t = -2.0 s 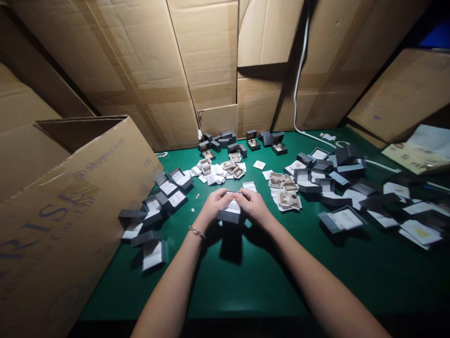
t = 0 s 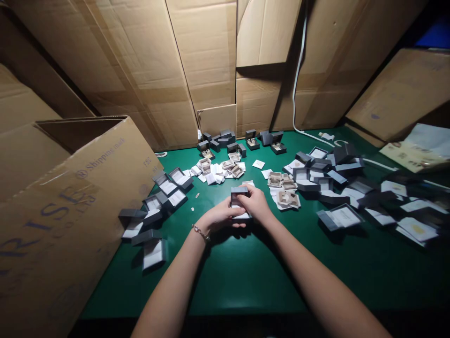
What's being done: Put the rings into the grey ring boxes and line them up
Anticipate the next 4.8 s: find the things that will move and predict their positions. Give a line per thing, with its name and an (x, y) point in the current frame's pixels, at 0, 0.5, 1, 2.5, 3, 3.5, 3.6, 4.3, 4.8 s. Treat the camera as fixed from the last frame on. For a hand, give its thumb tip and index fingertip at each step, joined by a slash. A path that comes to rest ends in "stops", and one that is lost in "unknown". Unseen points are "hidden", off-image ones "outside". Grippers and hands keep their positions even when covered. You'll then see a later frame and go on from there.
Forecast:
grey ring box: (240, 202) (242, 203) (240, 197) (190, 199) stops
grey ring box: (234, 152) (234, 152) (234, 152) (232, 153) (230, 184) stops
white square card: (248, 185) (248, 185) (248, 185) (248, 185) (248, 185) (248, 185) (248, 185) (243, 189) (239, 193)
left hand: (249, 211)/(247, 201) (239, 199)/(238, 199) (236, 199)/(238, 198) (221, 193)/(222, 185) (235, 197)/(222, 174) (230, 192)/(218, 181) (230, 193)/(218, 181) (229, 192)/(219, 182) (225, 189)/(218, 185)
right hand: (238, 195)/(235, 194) (241, 188)/(240, 189) (239, 188)/(238, 184) (237, 151)/(236, 153) (243, 180)/(238, 176) (250, 189)/(245, 184) (249, 191)/(245, 187) (252, 192)/(249, 193) (247, 185)/(243, 188)

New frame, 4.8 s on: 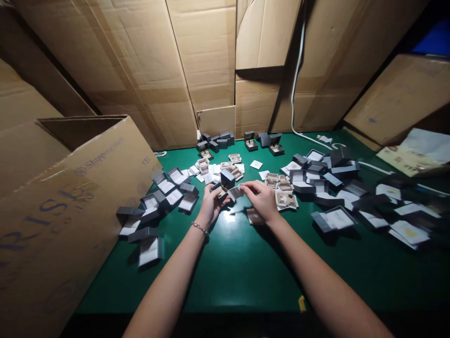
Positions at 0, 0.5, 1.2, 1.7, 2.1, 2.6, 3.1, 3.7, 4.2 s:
grey ring box: (224, 185) (237, 191) (238, 198) (235, 196) (234, 197) (232, 197) (233, 198) (236, 197) (240, 200)
left hand: (222, 189)/(216, 185) (234, 196)/(234, 185) (239, 199)/(240, 198) (239, 200)/(238, 193) (240, 199)/(238, 194) (238, 205)/(238, 194) (238, 205)/(239, 197) (241, 201)/(239, 191) (241, 204)/(241, 198)
right hand: (243, 186)/(240, 188) (243, 187)/(240, 188) (236, 195)/(234, 196) (239, 195)/(237, 196) (240, 194)/(238, 196) (237, 196)/(236, 197) (238, 194)/(231, 194) (231, 196)/(233, 189) (234, 197)/(238, 194)

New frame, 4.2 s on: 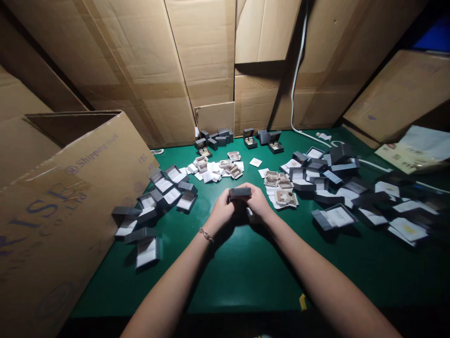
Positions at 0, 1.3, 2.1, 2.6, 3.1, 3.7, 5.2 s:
grey ring box: (240, 198) (215, 189) (220, 190) (225, 191) (224, 190) (215, 189) hidden
white ring insert pad: hidden hidden (237, 180) (250, 186) (245, 188) (246, 188) (238, 194)
left hand: (241, 203)/(240, 197) (220, 185)/(219, 186) (220, 187)/(216, 186) (222, 186)/(222, 183) (222, 186)/(221, 184) (226, 192)/(219, 182) unknown
right hand: (233, 195)/(237, 193) (236, 198)/(229, 195) (235, 185)/(238, 174) (255, 180)/(250, 177) (246, 188)/(245, 178) (244, 192)/(244, 178) (234, 197)/(231, 186)

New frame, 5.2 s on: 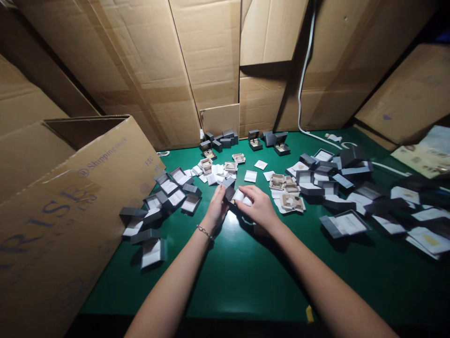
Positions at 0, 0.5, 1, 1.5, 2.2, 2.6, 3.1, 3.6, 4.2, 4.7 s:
white ring insert pad: (243, 197) (246, 199) (246, 199) (239, 196) (240, 195) (239, 196) (232, 196) stops
right hand: (238, 200)/(235, 189) (240, 201)/(236, 190) (237, 204)/(235, 192) (240, 195)/(239, 185) (240, 197)/(238, 190) (238, 199)/(237, 190) (240, 194)/(234, 193) (239, 195)/(236, 194) (238, 196)/(239, 200) (238, 197)/(241, 201)

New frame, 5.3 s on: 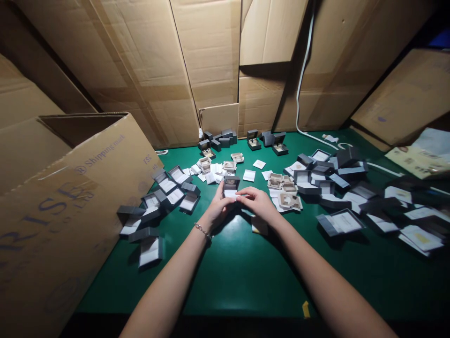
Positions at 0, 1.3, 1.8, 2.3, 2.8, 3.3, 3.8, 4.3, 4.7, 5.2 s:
left hand: (236, 200)/(229, 177) (230, 202)/(224, 179) (230, 202)/(225, 179) (228, 197)/(226, 179) (227, 196)/(226, 178) (227, 197)/(226, 178) (226, 191)/(225, 179) (230, 195)/(224, 183) (232, 194)/(230, 185) (235, 191)/(231, 196)

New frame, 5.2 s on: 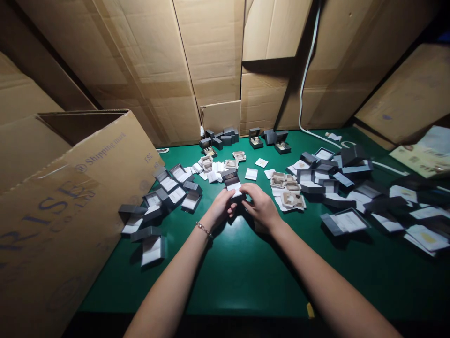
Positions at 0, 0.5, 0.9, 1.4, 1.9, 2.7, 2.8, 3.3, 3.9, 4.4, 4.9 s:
grey ring box: (233, 186) (234, 188) (223, 182) (202, 172) (201, 174) (231, 186) (232, 187) (231, 186) (232, 185) (232, 186) (236, 190)
white ring insert pad: (235, 189) (234, 191) (227, 187) (208, 177) (205, 178) (232, 190) (232, 191) (232, 190) (232, 190) (233, 191) (237, 195)
white lid liner card: hidden hidden hidden hidden (217, 171) (242, 179) (242, 179) (244, 183) (241, 187) (247, 182) (241, 185)
left hand: (237, 189)/(234, 195) (238, 194)/(235, 196) (227, 185)/(224, 188) (204, 178)/(203, 177) (203, 178)/(202, 182) (233, 188)/(230, 195) (234, 189)/(230, 195) (232, 188)/(229, 194) (233, 189)/(231, 194) (234, 189)/(230, 194) (240, 194)/(237, 195)
right hand: (245, 199)/(236, 191) (243, 202)/(238, 201) (241, 196)/(237, 188) (216, 182)/(216, 173) (221, 175)/(219, 176) (246, 181)/(244, 185) (247, 181)/(244, 185) (247, 187)/(247, 186) (239, 186)/(240, 189) (247, 182)/(245, 183) (241, 188)/(242, 186)

